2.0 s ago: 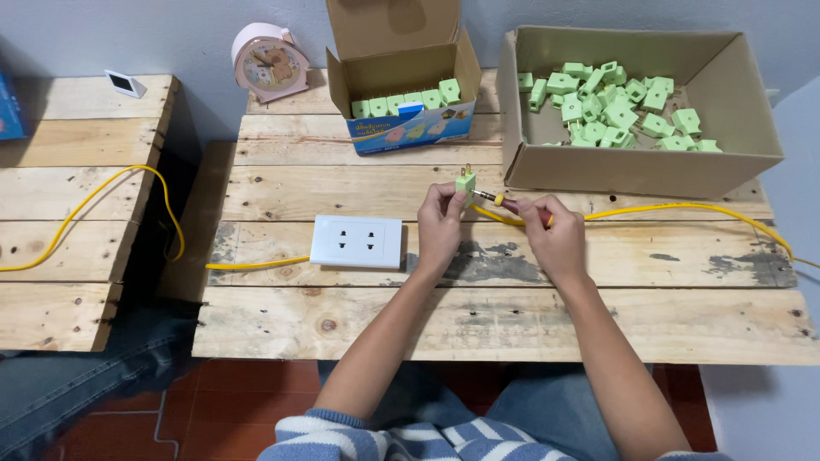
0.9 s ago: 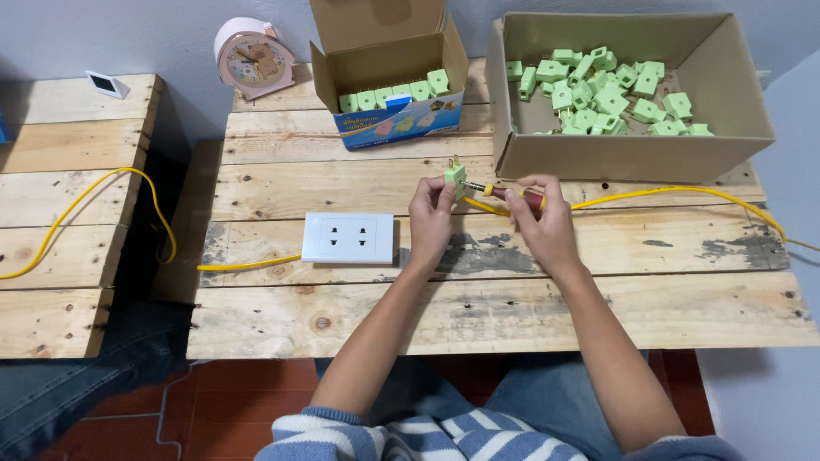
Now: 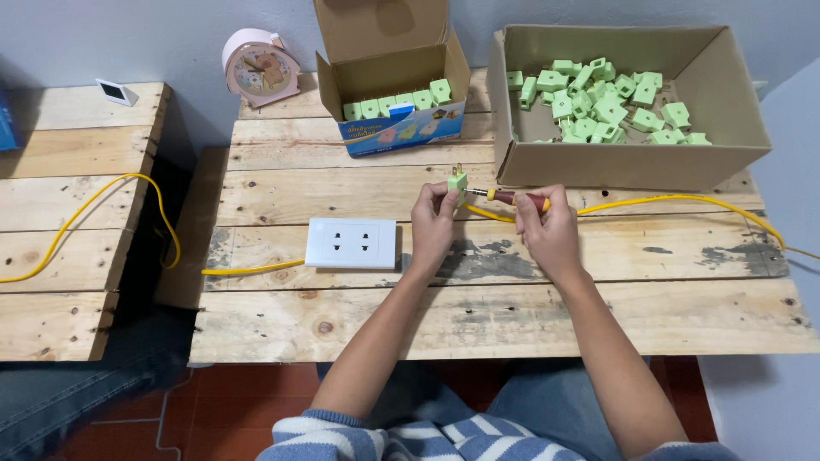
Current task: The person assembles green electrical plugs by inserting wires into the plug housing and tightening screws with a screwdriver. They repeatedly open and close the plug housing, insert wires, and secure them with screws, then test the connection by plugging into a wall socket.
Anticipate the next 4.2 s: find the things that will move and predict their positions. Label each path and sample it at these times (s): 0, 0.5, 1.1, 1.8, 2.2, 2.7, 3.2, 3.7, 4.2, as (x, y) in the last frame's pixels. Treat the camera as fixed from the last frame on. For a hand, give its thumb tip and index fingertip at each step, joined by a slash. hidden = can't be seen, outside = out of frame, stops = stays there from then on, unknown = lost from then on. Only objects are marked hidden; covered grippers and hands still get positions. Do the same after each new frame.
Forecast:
green plug body: (457, 186) (455, 182) (456, 182) (456, 181) (454, 179) (448, 181) (448, 187) (427, 247) (370, 230)
yellow cable: (638, 200) (639, 199) (642, 201) (641, 204) (641, 201) (643, 198) (645, 201) (621, 237) (572, 212)
left hand: (454, 190)/(454, 191) (453, 187)/(453, 188) (455, 188)/(452, 185) (459, 187)/(454, 166) (449, 184)/(450, 161) (436, 185)/(438, 160) (452, 181)/(444, 171) (419, 244)/(387, 226) (375, 268)/(305, 239)
right hand: (519, 196)/(524, 201) (512, 203)/(525, 200) (513, 197)/(519, 201) (515, 191)/(510, 224) (522, 192)/(517, 207) (520, 202)/(515, 183) (512, 204)/(517, 191) (422, 260)/(424, 217) (354, 241)/(363, 230)

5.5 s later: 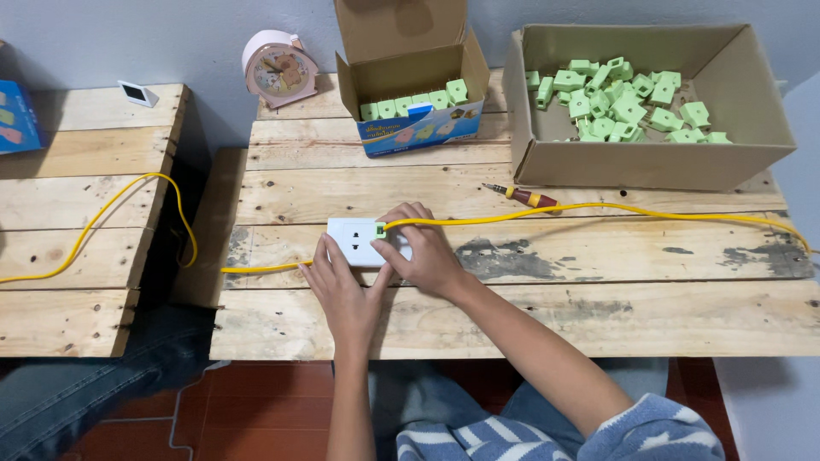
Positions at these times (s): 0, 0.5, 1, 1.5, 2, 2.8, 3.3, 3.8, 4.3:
yellow cable: (596, 205) (602, 205) (604, 205) (608, 205) (615, 208) (617, 202) (615, 208) (609, 213) (608, 213)

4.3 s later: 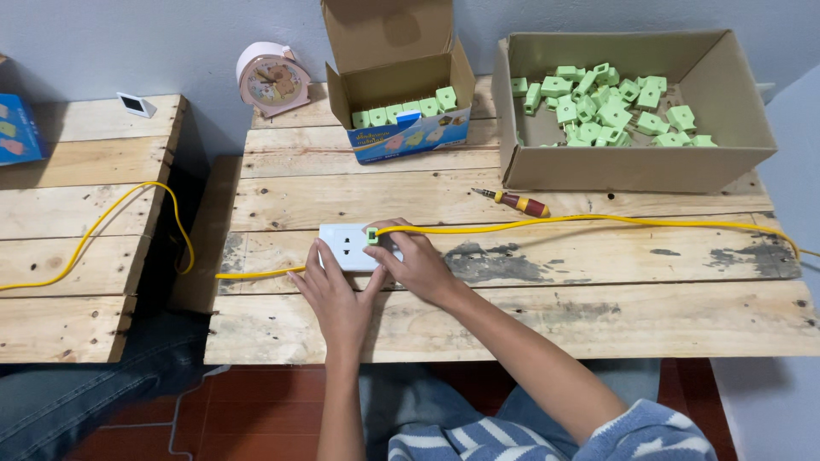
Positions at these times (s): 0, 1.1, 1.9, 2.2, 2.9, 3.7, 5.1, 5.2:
red and yellow screwdriver: (514, 201) (514, 201) (530, 207) (537, 230) (502, 173) (494, 181) stops
green plug body: (372, 237) (461, 233) (494, 197) (488, 199) (483, 205) stops
yellow cable: (587, 216) (656, 187) (672, 208) (670, 213) (651, 207) stops
left hand: (384, 269)/(320, 241) (449, 271)/(407, 221) (492, 208)/(487, 184) (484, 209)/(482, 184) (479, 218)/(477, 196) (477, 221)/(477, 200) (484, 223)/(475, 200) (484, 224)/(476, 200)
right hand: (370, 249)/(369, 232) (464, 237)/(471, 219) (519, 225)/(529, 205) (540, 241)/(542, 228) (499, 174)/(509, 145) (493, 181)/(499, 155) (503, 169)/(503, 157) (508, 170)/(507, 156)

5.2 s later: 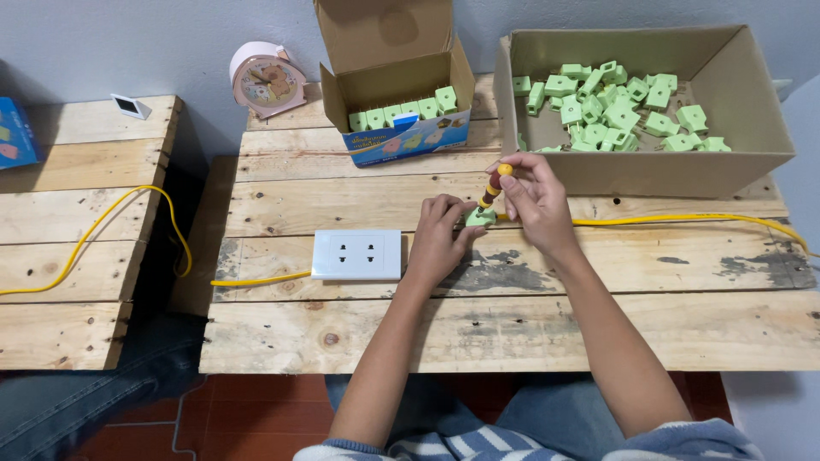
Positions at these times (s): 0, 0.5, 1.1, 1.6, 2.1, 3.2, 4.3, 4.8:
right hand: (507, 177)/(506, 163) (498, 178)/(512, 166) (503, 173)/(492, 167) (490, 179)/(503, 168) (513, 168)/(496, 165) (506, 171)/(493, 153) (500, 175)/(488, 170) (493, 180)/(491, 171)

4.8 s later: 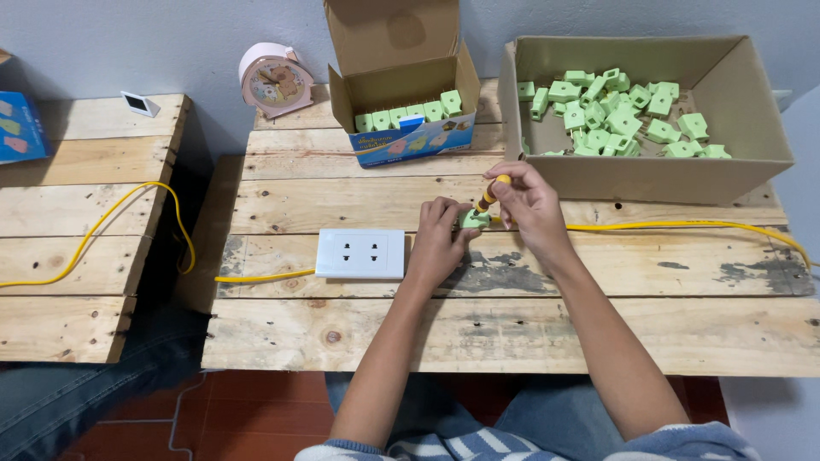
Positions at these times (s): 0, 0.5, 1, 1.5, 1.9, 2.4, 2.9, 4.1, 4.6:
red and yellow screwdriver: (491, 195) (490, 192) (491, 195) (493, 191) (492, 191) (492, 191) (494, 196) (513, 181) (514, 189)
green plug body: (475, 219) (476, 219) (476, 221) (477, 219) (477, 219) (474, 218) (474, 217) (469, 209) (487, 266)
yellow cable: (657, 223) (657, 223) (657, 223) (657, 223) (657, 223) (657, 223) (657, 223) (651, 224) (665, 243)
left hand: (479, 231)/(471, 208) (479, 232)/(472, 208) (480, 232)/(471, 208) (481, 232)/(472, 208) (479, 231)/(471, 206) (478, 230)/(470, 207) (477, 229)/(471, 206) (470, 218)/(464, 193) (488, 279)/(482, 253)
right hand: (497, 183)/(495, 174) (504, 177)/(491, 171) (506, 177)/(496, 176) (510, 175)/(494, 161) (504, 182)/(496, 162) (512, 175)/(496, 160) (497, 186)/(503, 168) (531, 170)/(541, 159) (529, 176)/(540, 166)

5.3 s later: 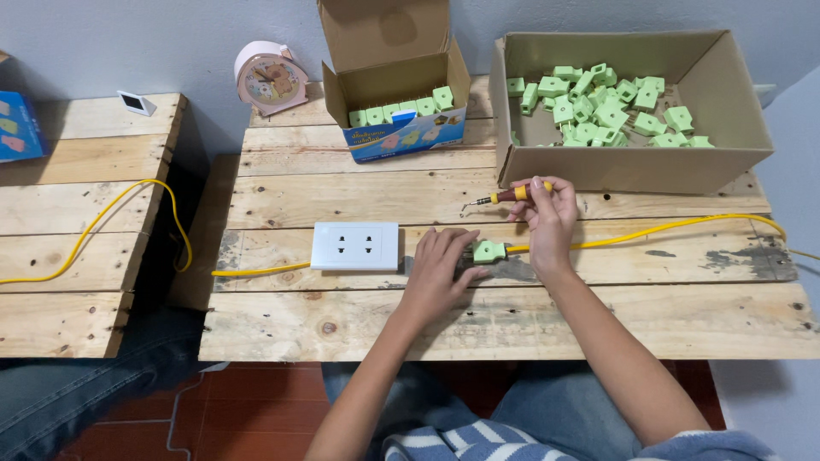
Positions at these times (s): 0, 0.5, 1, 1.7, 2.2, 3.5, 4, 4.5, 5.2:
red and yellow screwdriver: (512, 193) (515, 195) (531, 195) (536, 198) (532, 212) stops
green plug body: (489, 251) (489, 251) (489, 251) (488, 250) (457, 246) stops
left hand: (485, 273)/(478, 234) (473, 211)/(461, 202) (460, 212)/(459, 202) (494, 263)/(491, 235) (465, 256)/(460, 226) (454, 262)/(446, 242) (459, 241)/(454, 228) (449, 227)/(450, 228) (457, 233)/(463, 232)
right hand: (540, 178)/(542, 180) (541, 175)/(544, 181) (556, 178)/(562, 184) (541, 194)/(564, 185) (478, 248)/(479, 244) (476, 248)/(480, 247) (486, 239)/(483, 238) (489, 235)/(483, 235) (494, 235)/(488, 236)

